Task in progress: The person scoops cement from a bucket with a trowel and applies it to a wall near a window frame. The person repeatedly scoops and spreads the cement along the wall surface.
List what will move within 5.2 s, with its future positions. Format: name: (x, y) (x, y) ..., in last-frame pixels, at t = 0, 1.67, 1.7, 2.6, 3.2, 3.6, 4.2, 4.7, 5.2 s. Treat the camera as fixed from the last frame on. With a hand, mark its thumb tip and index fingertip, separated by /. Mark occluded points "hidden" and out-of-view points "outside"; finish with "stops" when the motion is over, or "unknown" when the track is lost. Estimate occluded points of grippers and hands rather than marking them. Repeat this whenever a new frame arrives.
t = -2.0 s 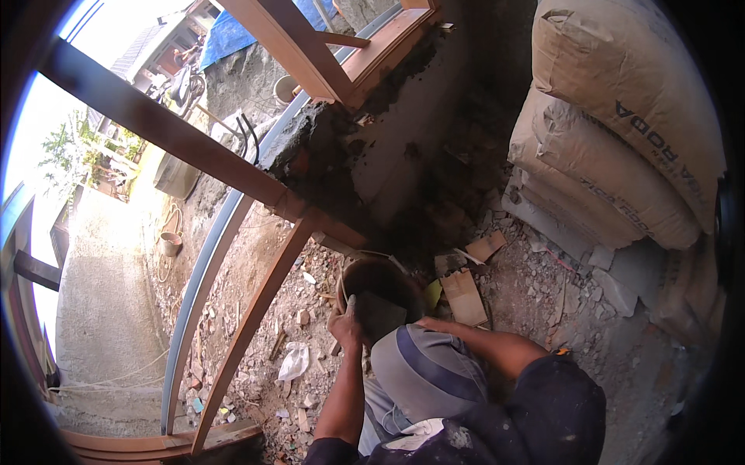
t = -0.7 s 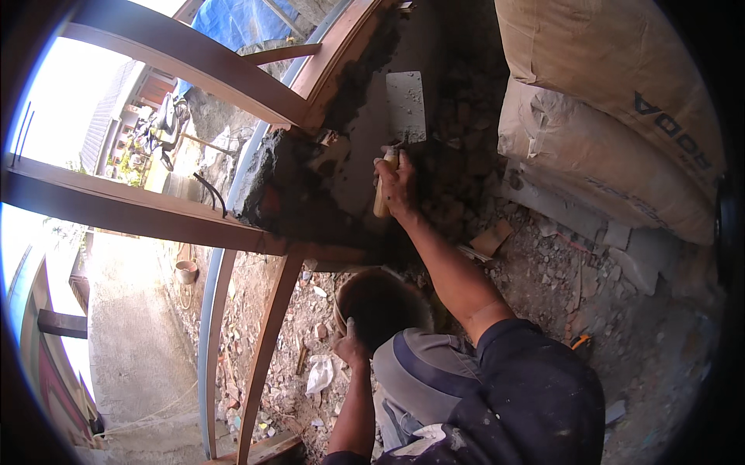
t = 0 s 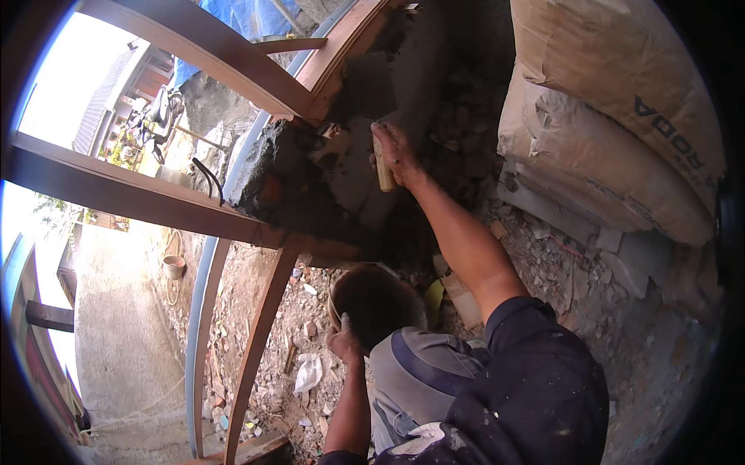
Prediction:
wooden-handled trowel: (376, 119) (459, 99) (462, 97) (437, 219) (415, 292) (461, 127) (388, 137) (386, 164) (410, 176)
left hand: (344, 315)/(346, 325) (348, 313)/(347, 317) (349, 312)/(349, 316) (376, 319)/(356, 316) (340, 321)/(341, 323) (345, 317)/(343, 321) (340, 323)/(340, 326) stops
right hand: (376, 126)/(373, 134) (426, 115)/(435, 110) (427, 106)/(438, 103) (411, 318)/(412, 314) (430, 305)/(420, 306) (432, 134)/(450, 134) (375, 149)/(377, 147) (383, 177)/(377, 176) (390, 207)/(403, 199)

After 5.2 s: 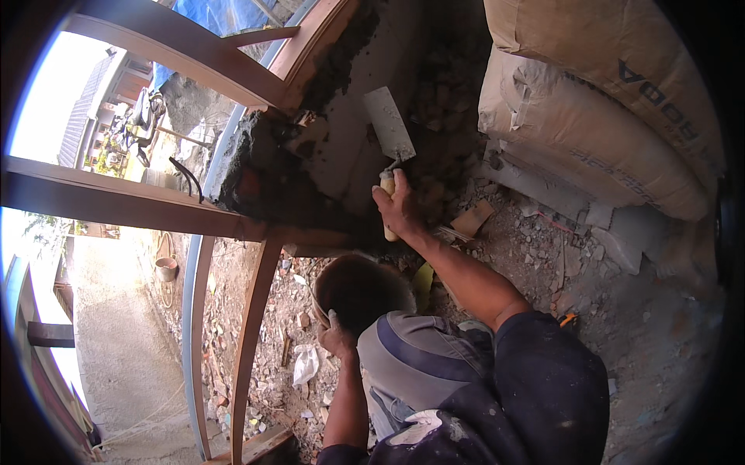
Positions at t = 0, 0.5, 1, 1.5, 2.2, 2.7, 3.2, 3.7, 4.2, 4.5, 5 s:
round cement bucket: (362, 295) (381, 287) (377, 288) (364, 302) (375, 295) (356, 306) (342, 326) stops
wooden-handled trowel: (393, 157) (393, 208) (391, 254) (389, 291) (382, 303) (377, 311) (410, 152) (428, 90) (430, 75) (464, 47) (416, 21)
left hand: (332, 311)/(332, 317) (375, 309)/(369, 319) (365, 307)/(360, 315) (336, 319)/(339, 324) (359, 309)/(347, 309) (326, 327)/(333, 331) (320, 356)/(328, 372) (53, 257)/(54, 256) (72, 194)/(73, 183) (84, 205)/(69, 198) (75, 216)/(65, 211)
right hand: (374, 189)/(387, 180) (405, 294)/(405, 284) (408, 329)/(404, 326) (411, 306)/(407, 294) (406, 300)/(408, 298) (400, 321)/(392, 321) (410, 179)/(405, 166) (413, 98)/(413, 92) (418, 82)/(418, 79) (439, 46)/(444, 49) (399, 33)/(407, 34)

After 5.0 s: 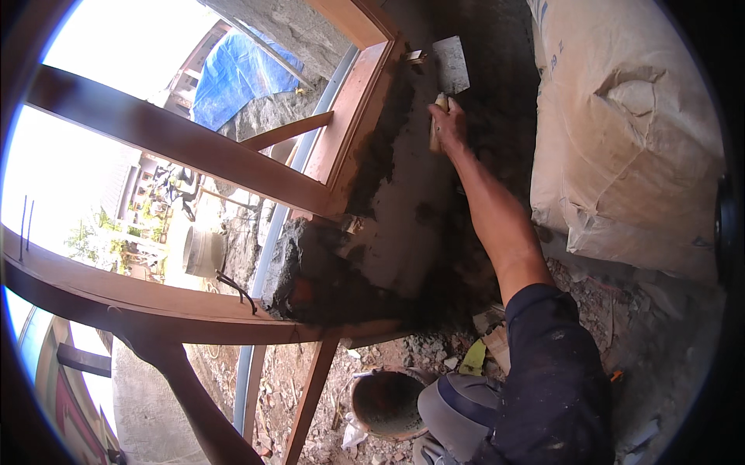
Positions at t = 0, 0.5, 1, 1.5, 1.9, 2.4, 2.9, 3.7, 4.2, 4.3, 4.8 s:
round cement bucket: (390, 403) (390, 403) (390, 403) (399, 392) (419, 390) (424, 385) (421, 382) (412, 381) (412, 378) stops
wooden-handled trowel: (447, 90) (479, 260) (454, 365) (440, 370) (440, 379) (439, 390) (438, 399) (453, 293) (492, 113) (487, 112) (463, 141)
left hand: (124, 314)/(111, 303) (124, 291)/(112, 280) (359, 427)/(341, 426) (383, 408)/(383, 405) (414, 390)/(408, 386) (416, 391)/(407, 383) (405, 390)/(404, 388) (386, 395)/(383, 393) (388, 398)/(380, 391) stops
right hand: (432, 106)/(440, 105) (470, 291)/(471, 281) (475, 383)/(470, 366) (469, 386)/(461, 371) (454, 372)/(446, 363) (466, 381)/(458, 374) (455, 405)/(454, 402) (465, 318)/(452, 306) (477, 116)/(478, 113) (469, 110)/(474, 108) (451, 159)/(450, 160)

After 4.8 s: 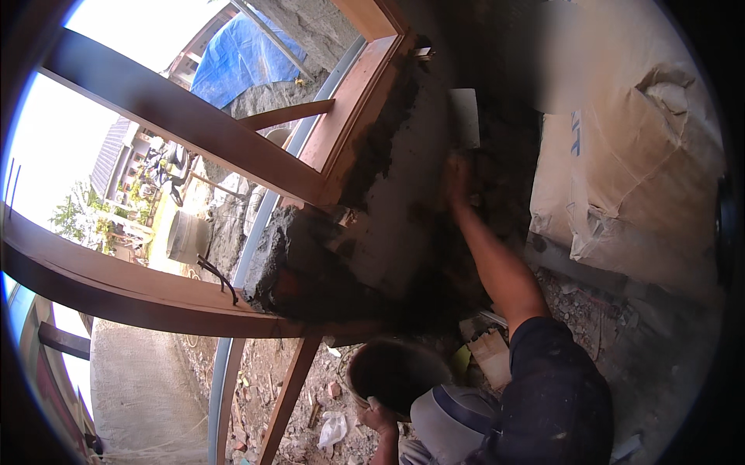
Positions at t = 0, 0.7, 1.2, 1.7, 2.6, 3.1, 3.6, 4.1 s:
round cement bucket: (398, 378) (403, 376) (360, 442) outside (322, 440) (307, 355) (332, 335) (349, 298)
wooden-handled trowel: (462, 142) (465, 339) (461, 448) outside (467, 36) (443, 54) (424, 34) (452, 54)
left hand: (372, 399)/(365, 391) (376, 394)/(377, 390) (322, 462)/(329, 459) outside outside (250, 461)/(250, 453) (275, 447)/(266, 432) (249, 403)/(268, 400)
right hand: (449, 159)/(447, 160) (466, 375)/(482, 353) outside/(473, 462) unknown

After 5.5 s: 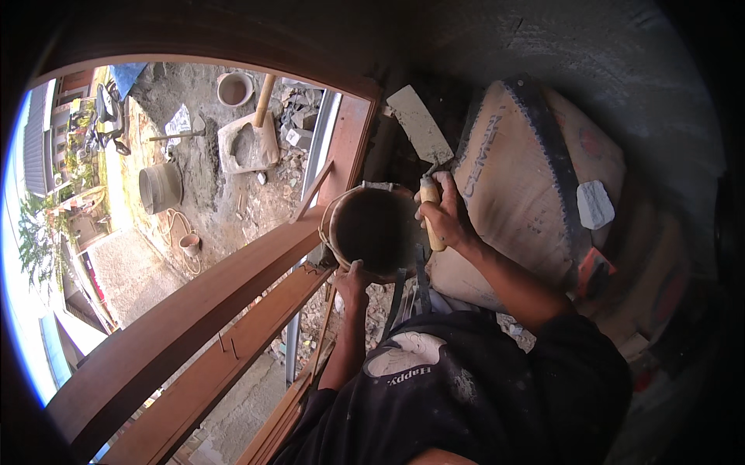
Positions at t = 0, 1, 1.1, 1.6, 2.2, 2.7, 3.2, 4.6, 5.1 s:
round cement bucket: (372, 231) (347, 200) (338, 194) (324, 208) (340, 201) (338, 198) (370, 229) (385, 235) (375, 232)
wooden-handled trowel: (428, 157) (378, 209) (399, 189) (365, 225) (383, 238) (387, 210) (447, 94) (411, 97) (417, 103)
left hand: (358, 262)/(356, 256) (327, 238)/(328, 233) (316, 235)/(318, 234) (301, 252)/(302, 245) (312, 242)/(314, 239) (325, 236)/(328, 237) (346, 267)/(346, 259) (361, 263)/(361, 260) (354, 265)/(355, 260)
right hand: (422, 203)/(426, 180) (388, 222)/(392, 205) (402, 205)/(409, 188) (373, 242)/(369, 220) (366, 229)/(366, 226) (404, 243)/(390, 228) (426, 110)/(431, 106) (406, 111)/(406, 105) (396, 124)/(412, 117)

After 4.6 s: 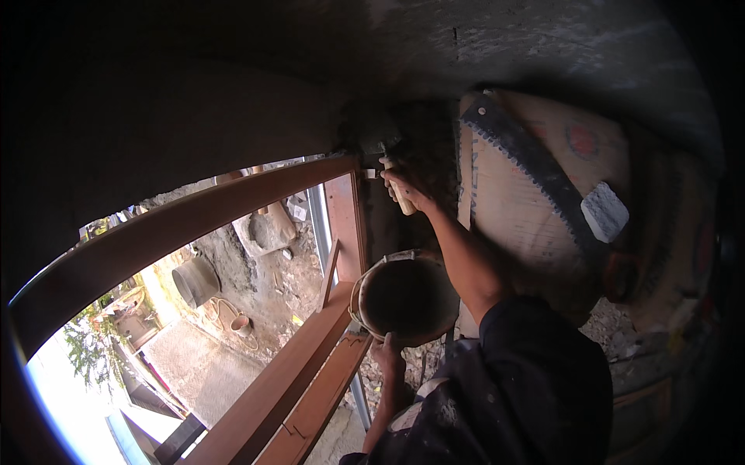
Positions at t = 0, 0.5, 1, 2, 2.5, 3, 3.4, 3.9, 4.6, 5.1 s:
round cement bucket: (406, 298) (396, 298) (373, 280) (354, 304) (356, 303) (372, 291) (394, 310) (401, 318) (406, 317) (403, 311)
wooden-handled trowel: (384, 157) (394, 157) (410, 281) (400, 299) (387, 321) (388, 282) (409, 152) (391, 155) (380, 148) (387, 156)
left hand: (391, 332)/(391, 328) (385, 335)/(385, 329) (354, 313)/(353, 305) (335, 336)/(338, 336) (335, 340)/(342, 340) (363, 326)/(362, 320) (378, 347)/(373, 336) (382, 351)/(383, 346) (391, 350)/(388, 342) (386, 345)/(384, 336)
right hand: (384, 175)/(383, 166) (381, 188)/(395, 172) (448, 311)/(440, 288) (408, 311)/(395, 293) (381, 317)/(378, 316) (409, 310)/(395, 292) (400, 178)/(403, 177) (377, 181)/(388, 170) (370, 147)/(372, 147) (392, 174)/(392, 170)

